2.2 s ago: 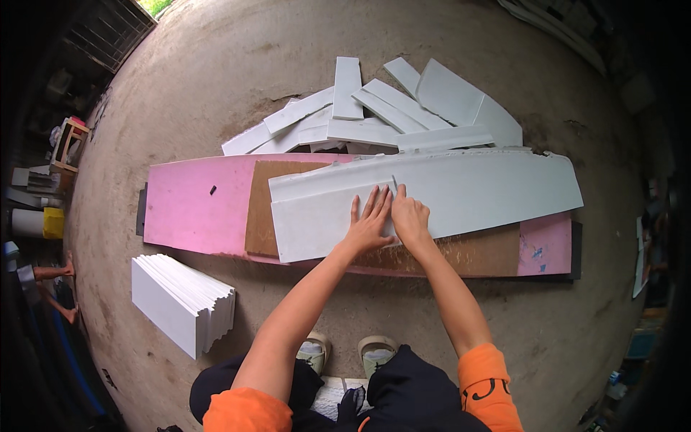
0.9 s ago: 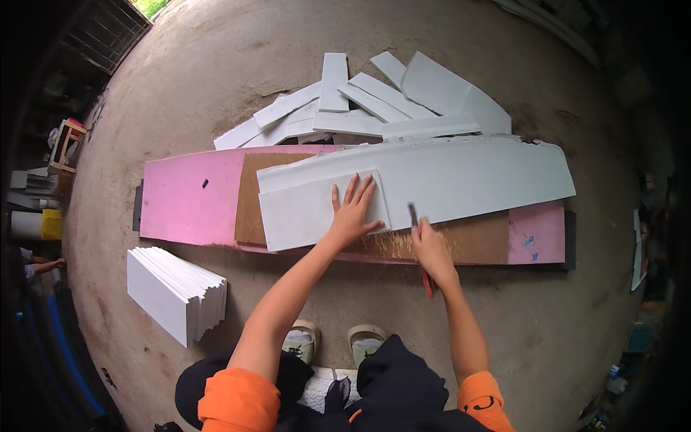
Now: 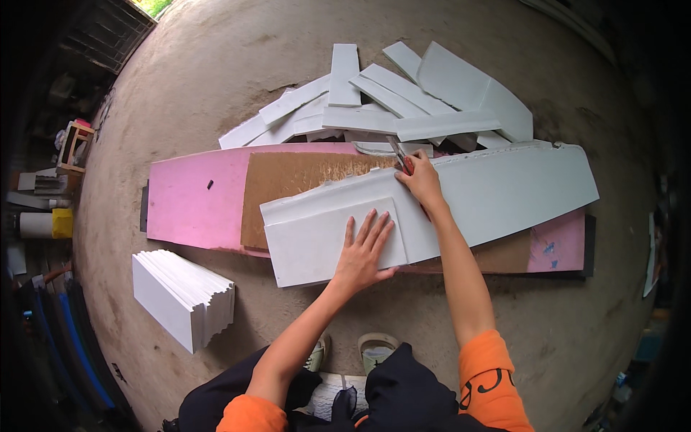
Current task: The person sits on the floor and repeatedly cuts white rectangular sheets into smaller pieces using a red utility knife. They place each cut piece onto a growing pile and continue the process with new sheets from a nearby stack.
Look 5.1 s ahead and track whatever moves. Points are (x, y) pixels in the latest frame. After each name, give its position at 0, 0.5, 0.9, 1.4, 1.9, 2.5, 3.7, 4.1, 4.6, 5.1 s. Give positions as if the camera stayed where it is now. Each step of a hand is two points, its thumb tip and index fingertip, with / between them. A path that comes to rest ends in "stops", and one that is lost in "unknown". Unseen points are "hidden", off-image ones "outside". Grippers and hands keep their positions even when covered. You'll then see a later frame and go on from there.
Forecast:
red utility knife: (405, 162) (404, 166) (402, 164) (400, 164) (394, 180) (412, 242) (407, 168) (446, 133) (468, 176) (443, 234)
white rectangular template board: (333, 242) (333, 216) (334, 215) (331, 217) (327, 219) (320, 223) (248, 161) (238, 159) stops
long white foam sheet: (443, 205) (445, 209) (447, 209) (445, 209) (446, 206) (446, 206) (432, 211) (451, 185) (469, 218) (467, 227)
left hand: (394, 266)/(388, 219) (390, 241)/(381, 193) (388, 237)/(381, 191) (388, 234)/(380, 190) (390, 234)/(378, 184) (390, 232)/(377, 182) (312, 185)/(316, 170) (359, 163)/(352, 142) (357, 209)/(355, 192) (365, 219)/(373, 201)
right hand: (397, 174)/(404, 159) (389, 182)/(403, 160) (387, 180)/(401, 162) (389, 174)/(405, 156) (393, 188)/(400, 182) (405, 230)/(407, 220) (400, 183)/(401, 162) (434, 158)/(445, 142) (455, 191)/(473, 177) (436, 247)/(452, 240)

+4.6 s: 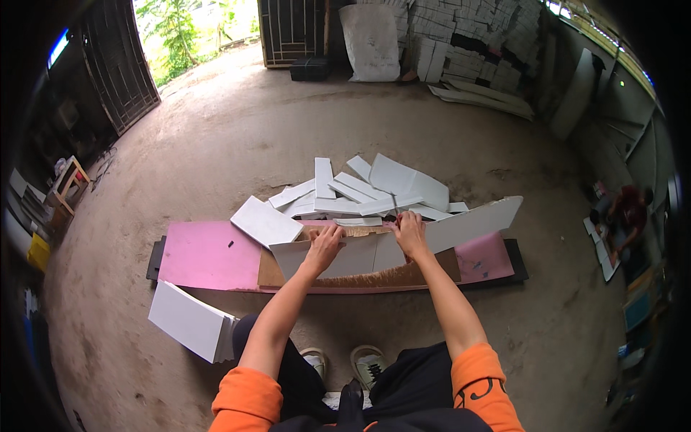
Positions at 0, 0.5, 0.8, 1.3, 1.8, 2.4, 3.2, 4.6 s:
red utility knife: (398, 218) (392, 250) (386, 253) (383, 256) (385, 265) (384, 283) (434, 245) (428, 232)
long white foam sheet: (405, 243) (403, 245) (402, 243) (402, 246) (404, 246) (390, 247) (444, 222) (475, 232)
white rectangular foam panel: hidden hidden hidden hidden hidden hidden (310, 231) (309, 205)
left hand: (343, 246)/(342, 235) (348, 250)/(353, 237) (363, 243)/(366, 232) (367, 243)/(369, 236) (368, 245)/(371, 240) (366, 244)/(370, 240) (362, 239)/(367, 236) (259, 228)/(255, 231)
right hand: (393, 228)/(401, 218) (389, 256)/(397, 254) (383, 257)/(391, 255) (383, 257)/(389, 258) (382, 257)/(385, 257) (378, 271)/(380, 273) (423, 246)/(426, 244) (411, 227)/(416, 229)

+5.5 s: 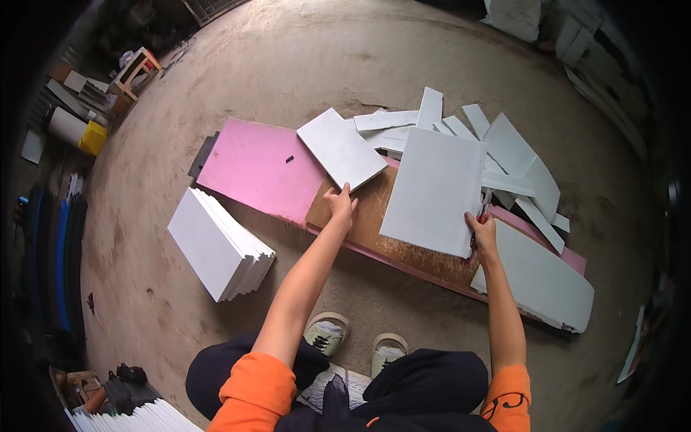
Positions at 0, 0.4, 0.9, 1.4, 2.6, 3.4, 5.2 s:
red utility knife: (483, 219) (439, 222) (428, 218) (428, 225) (428, 227) (427, 222) (411, 283)
white rectangular template board: (341, 149) (306, 139) (377, 179) (379, 200) (377, 203) (380, 203) (373, 204)
white rectangular foam panel: (434, 191) (392, 200) (389, 245) (352, 179) (409, 182) (411, 190) (411, 205)
left hand: (349, 183)/(335, 188) (300, 173)/(290, 169) (353, 231)/(348, 216) (355, 221)/(351, 205) (355, 227)/(352, 212) (395, 248)/(389, 193) (394, 248)/(387, 192)
right hand: (467, 211)/(472, 212) (422, 215)/(429, 214) (411, 199)/(412, 193) (410, 222)/(416, 211) (410, 223)/(415, 216) (408, 221)/(414, 216) (408, 275)/(411, 275)

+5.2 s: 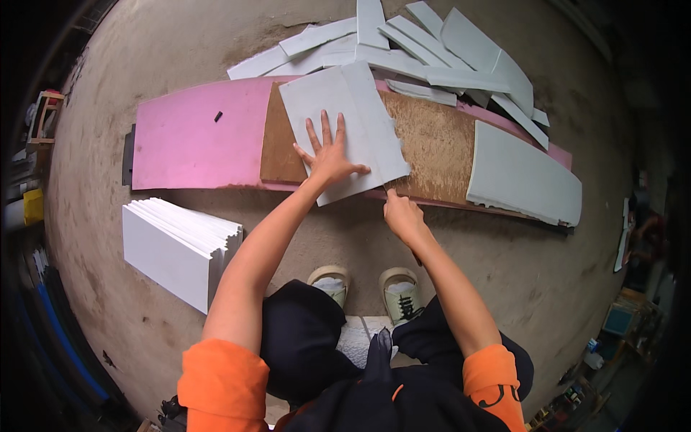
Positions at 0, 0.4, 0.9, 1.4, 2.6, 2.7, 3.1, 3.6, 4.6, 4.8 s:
red utility knife: (397, 211) (376, 98) (381, 154) (427, 184) (524, 136) (530, 144) (481, 148) (463, 153) (458, 175) (453, 175)
white rectangular template board: (327, 135) (331, 138) (331, 136) (336, 132) (249, 166) stops
white rectangular foam panel: (373, 124) (381, 142) (364, 108) (372, 117) (381, 76) (391, 96) (373, 146) (386, 149) (397, 156) (394, 158)
left hand: (366, 177)/(340, 116) (368, 181)/(341, 120) (366, 179)/(338, 117) (371, 170)/(341, 116) outside (342, 12)/outside (384, 102)/(383, 78) (408, 102)/(411, 82) (413, 120)/(419, 102) (411, 121)/(418, 102)
right hand: (391, 203)/(394, 201) (362, 81)/(363, 83) (369, 143)/(373, 147) (408, 162)/(417, 172) (505, 103)/(517, 103) (520, 104)/(533, 104) (461, 124)/(460, 122) (440, 141)/(451, 140) (442, 152)/(438, 148) (438, 151)/(435, 147)

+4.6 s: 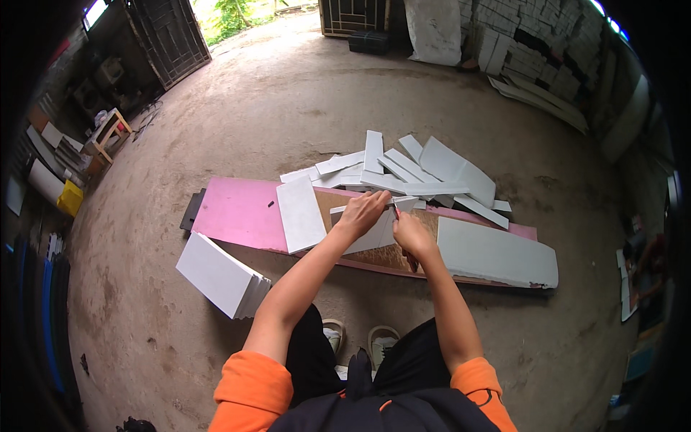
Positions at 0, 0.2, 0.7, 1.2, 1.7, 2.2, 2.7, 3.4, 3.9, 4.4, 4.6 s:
red utility knife: (402, 229) (400, 230) (403, 234) (409, 260) (426, 191) (430, 180) (385, 188) (372, 215) (363, 233) (363, 233) (370, 229)
white rectangular foam panel: (373, 227) (371, 228) (372, 229) (359, 230) (359, 194) (335, 203) (311, 211) (223, 227) (210, 278) stops
left hand: (380, 206)/(383, 197) (379, 207)/(383, 197) (381, 207)/(384, 198) (383, 205)/(382, 193) (367, 194)/(373, 184) (340, 193)/(342, 183) (267, 197)/(262, 193) (227, 260)/(224, 262) (236, 294)/(203, 293) (263, 270)/(245, 256) (322, 259)/(318, 243)
right hand: (397, 223)/(399, 225) (396, 224)/(398, 225) (399, 228)/(400, 229) (403, 251)/(404, 252) (410, 189)/(416, 181) (416, 172)/(417, 173) (378, 195)/(384, 186) (295, 221)/(298, 219) (247, 266)/(247, 245) (296, 249)/(295, 237) (371, 234)/(374, 221)

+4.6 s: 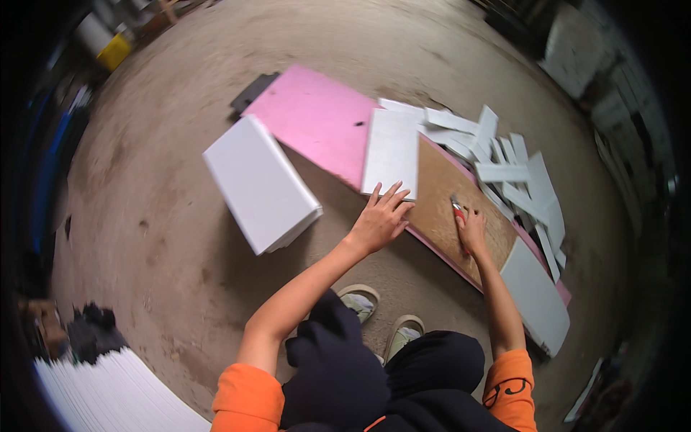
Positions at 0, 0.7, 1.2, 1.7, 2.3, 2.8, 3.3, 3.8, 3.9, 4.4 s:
red utility knife: (459, 214) (522, 282) (517, 326) (541, 321) (506, 260) (507, 278) stops
white rectangular template board: (392, 152) (392, 152) (392, 152) (392, 152) (392, 154) (410, 142) (453, 234) (449, 224) stops
long white foam sheet: (534, 295) (534, 295) (527, 297) (547, 241) (482, 255) (482, 255) (495, 266) (492, 250) (497, 249) (493, 240)
left hand: (401, 223)/(408, 203) (468, 251)/(479, 240) (507, 270)/(500, 256) (514, 197)/(517, 188) (394, 189)/(399, 177) (384, 168)/(373, 161) (437, 195)/(434, 186) (424, 192)/(426, 180) (427, 190)/(429, 175) (417, 201)/(418, 183)
right hand: (453, 217)/(461, 206) (511, 289)/(522, 286) (509, 333)/(516, 332) (542, 321)/(544, 319) (498, 269)/(506, 265) (497, 285)/(509, 279) (514, 318)/(521, 331) (518, 304)/(527, 310) (521, 295)/(531, 300) (481, 248)/(495, 242)

